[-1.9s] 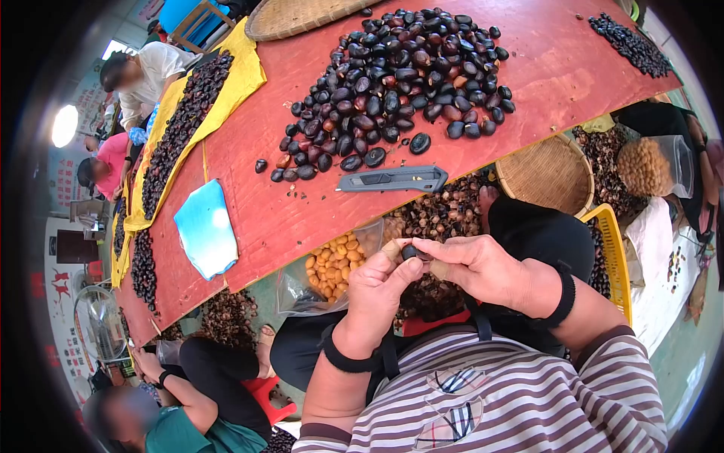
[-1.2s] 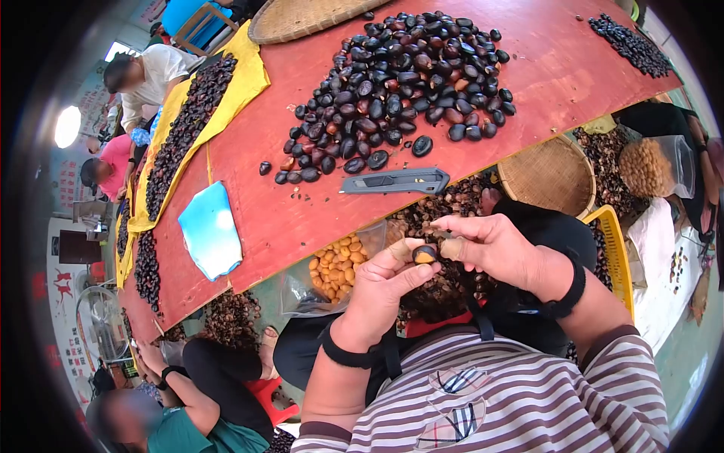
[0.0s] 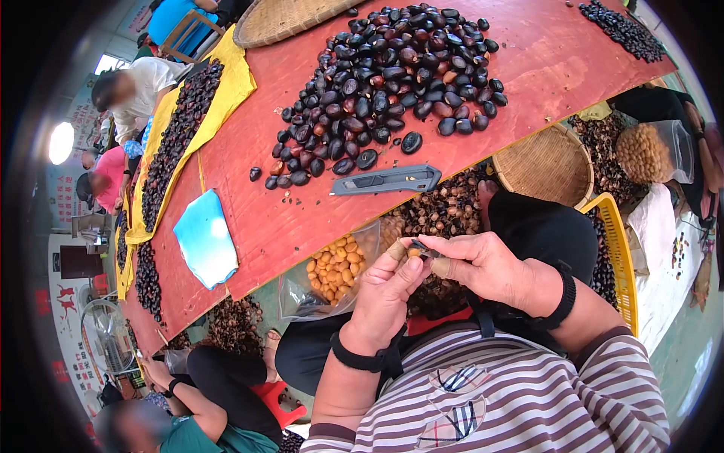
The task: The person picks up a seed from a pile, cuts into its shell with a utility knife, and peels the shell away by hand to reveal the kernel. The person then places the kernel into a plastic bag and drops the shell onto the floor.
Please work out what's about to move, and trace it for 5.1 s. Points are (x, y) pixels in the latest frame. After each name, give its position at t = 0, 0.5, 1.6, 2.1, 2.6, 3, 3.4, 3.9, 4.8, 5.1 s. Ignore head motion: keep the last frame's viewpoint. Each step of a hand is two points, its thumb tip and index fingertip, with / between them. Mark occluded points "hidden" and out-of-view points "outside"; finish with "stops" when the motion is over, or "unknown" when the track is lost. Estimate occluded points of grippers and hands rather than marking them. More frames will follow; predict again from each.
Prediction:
dark seed with orange kernel: (416, 249) (426, 254) (423, 254) (421, 250) (426, 253) (422, 252) (422, 258) (425, 264) stops
left hand: (414, 261)/(416, 240) (424, 269)/(421, 242) (418, 264)/(420, 238) (417, 260)/(419, 235) (424, 264)/(424, 240) (420, 264)/(421, 237) (422, 273)/(420, 243) stops
right hand: (436, 268)/(422, 241) (440, 257)/(427, 244) (441, 269)/(424, 244) (441, 270)/(425, 242) (440, 262)/(425, 245) (448, 247)/(437, 228) (440, 281)/(423, 250) (441, 273)/(427, 254) (446, 280)/(426, 254) (443, 274)/(426, 253)

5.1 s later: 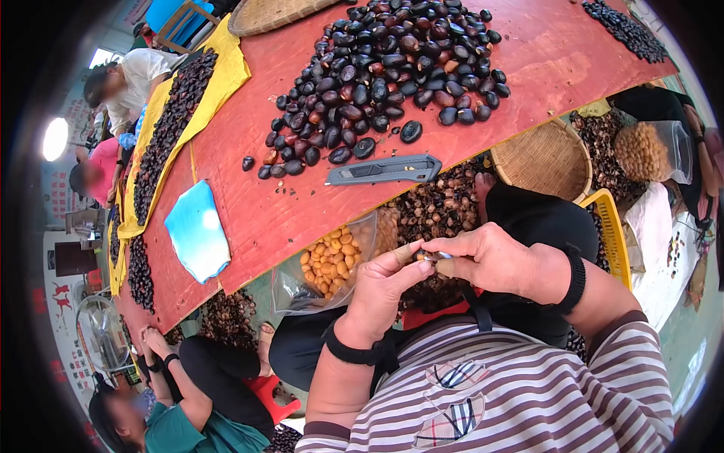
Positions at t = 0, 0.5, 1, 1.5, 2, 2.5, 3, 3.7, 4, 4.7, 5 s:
dark seed with orange kernel: (427, 257) (428, 251) (414, 237) (418, 243) (421, 243) (423, 242) (427, 249) (425, 257) (420, 256) (420, 254) (415, 250)
small wooden-handled peeling tool: (445, 256) (442, 246) (444, 232) (439, 248) (440, 247) (444, 240) (471, 262) hidden hidden hidden (481, 265)
left hand: (423, 268)/(425, 244) (429, 261)/(427, 238) (405, 245)/(409, 221) (413, 252)/(416, 227) (416, 253)/(418, 230) (422, 251)/(423, 229) (430, 260)/(432, 235) (429, 267)/(436, 253) (421, 266)/(421, 233) (411, 264)/(414, 238) (410, 259)/(414, 238)
right hand: (443, 268)/(426, 246) (436, 256)/(422, 243) (447, 248)/(434, 225) (441, 264)/(419, 233) (441, 262)/(422, 235) (441, 252)/(425, 234) (441, 252)/(426, 245) (440, 267)/(420, 251) (452, 232)/(440, 210) (436, 272)/(418, 241) (449, 240)/(432, 220)

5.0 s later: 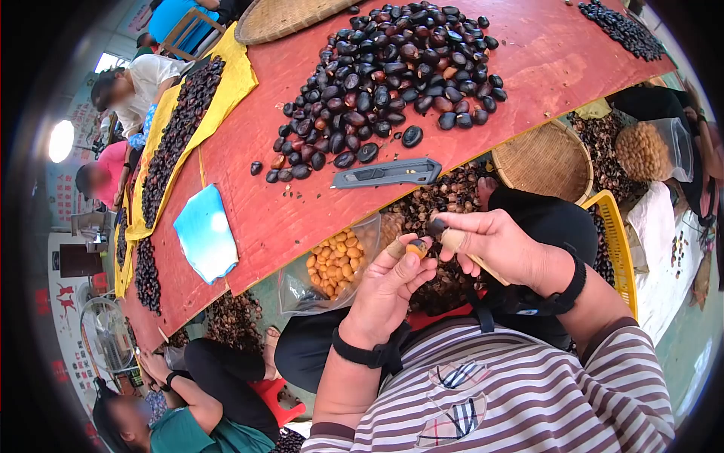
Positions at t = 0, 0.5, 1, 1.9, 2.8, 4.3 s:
gray utility knife: (388, 173) (388, 173) (388, 173) (388, 173) (504, 153) (398, 187)
dark seed with orange kernel: (412, 136) (412, 136) (412, 136) (412, 136) (419, 131) (353, 187)
small wooden-handled peeling tool: (480, 262) hidden hidden (432, 201) hidden hidden
left hand: (411, 256)/(415, 237) (410, 254)/(417, 238) (424, 260)/(426, 239) (338, 265)/(332, 254) (418, 140)/(417, 116) (367, 192)/(359, 178)
right hand: (448, 238)/(433, 219) (439, 269)/(420, 235) (445, 258)/(428, 240) (437, 212)/(432, 192) (511, 169)/(508, 158) (420, 199)/(397, 169)

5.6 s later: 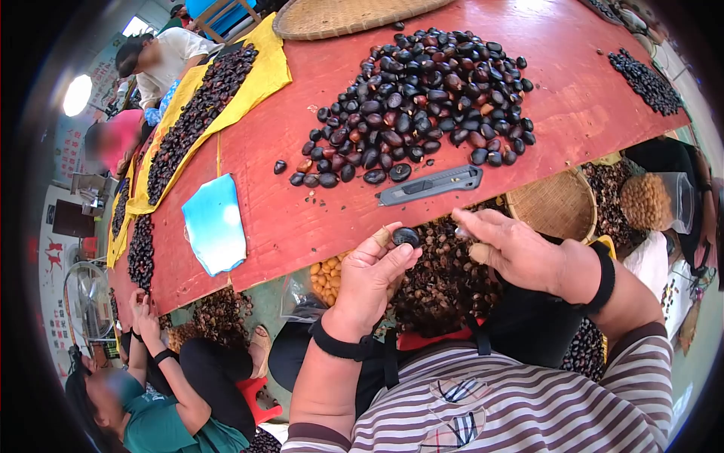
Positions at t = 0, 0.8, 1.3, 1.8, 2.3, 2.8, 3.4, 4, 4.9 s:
dark seed with orange kernel: (405, 238) (439, 269) (442, 274) (444, 273) (444, 277) (440, 275) (439, 270) (445, 269) (451, 294)
small wooden-handled peeling tool: (464, 234) hidden hidden (460, 282) (458, 281) (456, 280) (467, 285) (479, 289) (494, 312)
left hand: (407, 248)/(403, 226) (440, 280)/(439, 257) (446, 284)/(448, 263) (443, 284)/(443, 261) (447, 286)/(446, 267) (442, 286)/(440, 264) (443, 277)/(442, 260) (447, 277)/(449, 259) (448, 306)/(451, 282)
right hand: (474, 252)/(459, 219) (455, 286)/(441, 257) (457, 276)/(444, 260) (457, 293)/(442, 267) (455, 283)/(443, 264) (452, 289)/(441, 268) (450, 277)/(443, 261) (462, 275)/(448, 259) (471, 294)/(452, 283)

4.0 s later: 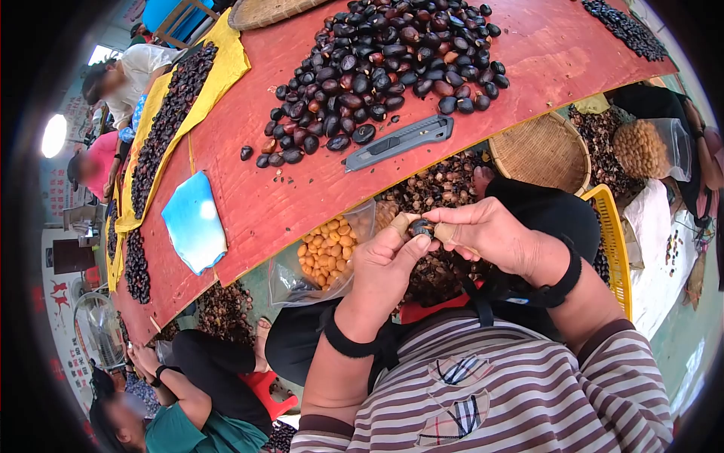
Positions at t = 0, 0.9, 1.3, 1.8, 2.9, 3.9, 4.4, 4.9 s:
dark seed with orange kernel: (421, 229) (430, 256) (432, 267) (433, 255) (455, 310) (420, 227) (427, 235) (439, 239)
small wooden-handled peeling tool: (464, 248) (484, 272) (488, 276) (486, 267) hidden hidden hidden hidden
left hand: (425, 238)/(426, 219) (429, 270)/(430, 243) (430, 279)/(434, 252) (433, 268)/(434, 234) (460, 329)/(468, 323) (415, 239)/(424, 212) (428, 245)/(432, 221) (432, 245)/(445, 229)
right hand: (443, 235)/(425, 219) (454, 254)/(433, 245) (456, 264)/(431, 256) (458, 253)/(435, 244) (478, 306)/(452, 299) (442, 244)/(426, 211) (449, 242)/(436, 219) (460, 242)/(442, 229)

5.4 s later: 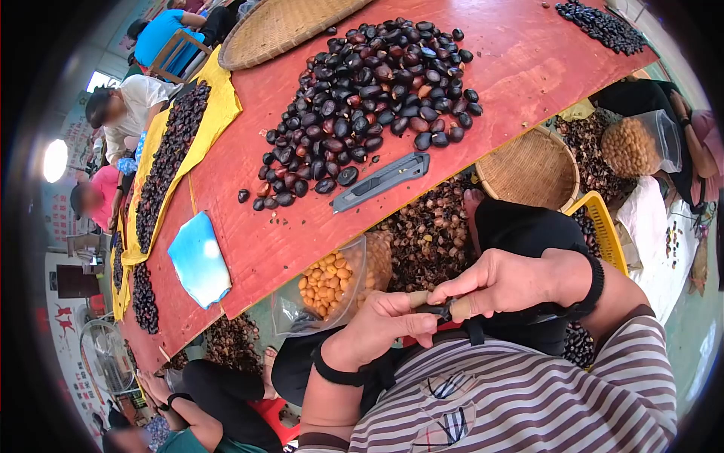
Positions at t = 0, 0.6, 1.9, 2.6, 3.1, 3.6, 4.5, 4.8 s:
gray utility knife: (382, 181) (382, 181) (382, 181) (382, 181) (382, 181) (382, 181) (456, 172) (521, 162)
dark seed with orange kernel: (436, 311) (450, 334) (422, 288) (405, 294) (386, 295) (318, 286) hidden hidden
small wooden-handled peeling tool: hidden hidden hidden hidden (401, 283) (416, 237) hidden hidden
left hand: (431, 321)/(443, 303) (452, 346)/(451, 344) (429, 296)/(432, 277) (413, 302)/(419, 282) (394, 307)/(403, 291) (322, 298)/(329, 281) (387, 190)/(387, 178) (423, 151)/(409, 135)
right hand: (458, 314)/(432, 304) (463, 330)/(439, 325) (442, 297)/(424, 276) (420, 294)/(407, 281) (400, 295)/(387, 281) (415, 255)/(421, 239) (472, 188)/(477, 172) (534, 169)/(516, 154)

